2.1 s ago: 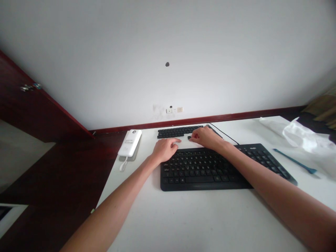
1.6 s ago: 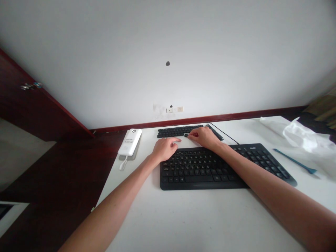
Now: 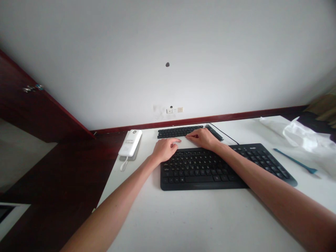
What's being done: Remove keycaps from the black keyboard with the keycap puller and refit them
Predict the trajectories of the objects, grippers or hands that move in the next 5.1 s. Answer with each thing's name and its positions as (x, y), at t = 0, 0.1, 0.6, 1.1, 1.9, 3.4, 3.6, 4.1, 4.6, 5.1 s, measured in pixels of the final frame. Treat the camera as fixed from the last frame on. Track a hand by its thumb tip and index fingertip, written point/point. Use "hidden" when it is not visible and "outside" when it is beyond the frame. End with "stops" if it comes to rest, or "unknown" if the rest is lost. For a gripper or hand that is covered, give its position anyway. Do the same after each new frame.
black keycap: (215, 167) (215, 167) (215, 167) (216, 168) (199, 142) (189, 135) stops

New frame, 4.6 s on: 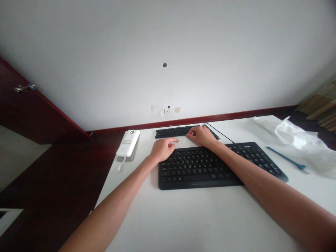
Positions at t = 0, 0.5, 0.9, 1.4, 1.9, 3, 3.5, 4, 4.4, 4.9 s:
black keycap: (217, 165) (217, 165) (217, 165) (217, 166) (200, 147) (195, 138) (194, 138) (190, 134) stops
right hand: (188, 135)/(190, 136) (188, 135)/(190, 136) (211, 158)/(210, 154) (219, 167)/(221, 165) (201, 149)/(201, 150) (195, 139)/(194, 137) (198, 140)/(198, 140) (193, 135)/(193, 137) stops

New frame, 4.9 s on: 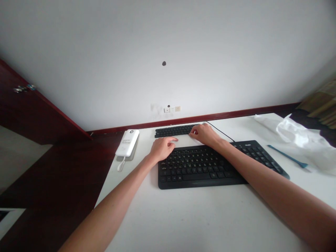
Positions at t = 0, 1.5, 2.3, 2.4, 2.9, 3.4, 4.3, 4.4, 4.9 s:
black keycap: hidden (222, 164) (197, 137) (197, 137) (196, 136) (193, 133) stops
right hand: (191, 133)/(192, 135) (226, 162)/(220, 163) (199, 137)/(196, 139) (198, 135)/(196, 137) (197, 139)/(200, 140) (195, 134)/(197, 137) (194, 133)/(195, 135) (194, 133)/(195, 135) (205, 121)/(206, 123)

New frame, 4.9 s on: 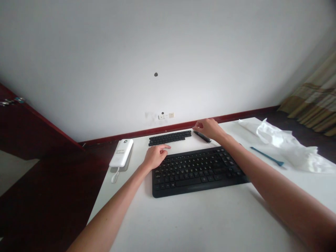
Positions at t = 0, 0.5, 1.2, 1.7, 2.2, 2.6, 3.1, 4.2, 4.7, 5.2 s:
black keycap puller: (203, 137) (202, 135) (223, 136) (219, 136) (223, 134) (221, 134) (221, 137) (230, 138) (231, 141) (236, 144)
left hand: (164, 151)/(170, 149) (162, 149)/(167, 147) (162, 146)/(165, 145) (162, 143)/(165, 144) (162, 144)/(166, 145) (163, 145)/(166, 145) (163, 146)/(166, 146) (219, 180)/(214, 159) (232, 190)/(219, 164) (233, 190)/(220, 164)
right hand: (194, 128)/(196, 130) (203, 140)/(205, 136) (222, 135)/(217, 139) (218, 137)/(214, 140) (218, 136)/(216, 138) (218, 135)/(216, 137) (219, 144)/(216, 143) (225, 145)/(223, 145) (227, 150)/(224, 150) (231, 153)/(224, 153)

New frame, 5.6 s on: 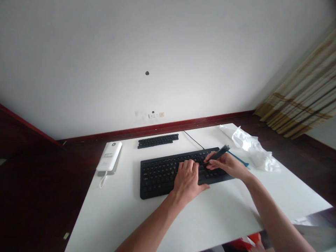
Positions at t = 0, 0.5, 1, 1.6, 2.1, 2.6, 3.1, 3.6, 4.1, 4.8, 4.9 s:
black keycap puller: (218, 154) (213, 154) (209, 149) (203, 148) (218, 170) (213, 158) (204, 148) (217, 171) (209, 153) (203, 155) (205, 159)
right hand: (210, 161)/(206, 161) (201, 160)/(204, 162) (199, 158)/(203, 162) (198, 158)/(202, 165) (203, 168)/(204, 167) (203, 161)/(204, 163) (199, 157)/(203, 165) (205, 169)/(205, 168) (202, 160)/(203, 164) (200, 163)/(200, 166) (201, 164)/(200, 166)

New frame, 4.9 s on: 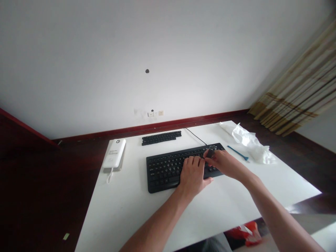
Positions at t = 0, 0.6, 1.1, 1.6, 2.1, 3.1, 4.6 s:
black keycap puller: (210, 153) (218, 154) (203, 147) (213, 152) (226, 169) (220, 159) (195, 150)
left hand: (212, 179)/(205, 163) (213, 179)/(205, 162) (212, 179)/(205, 162) (212, 179)/(206, 162) (214, 177)/(206, 162) (213, 178)/(205, 163) (185, 149)/(184, 146)
right hand: (206, 158)/(205, 160) (210, 157)/(209, 158) (203, 154)/(207, 157) (210, 156)/(209, 159) (214, 165)/(213, 163) (209, 160)/(208, 160) (192, 151)/(189, 148)

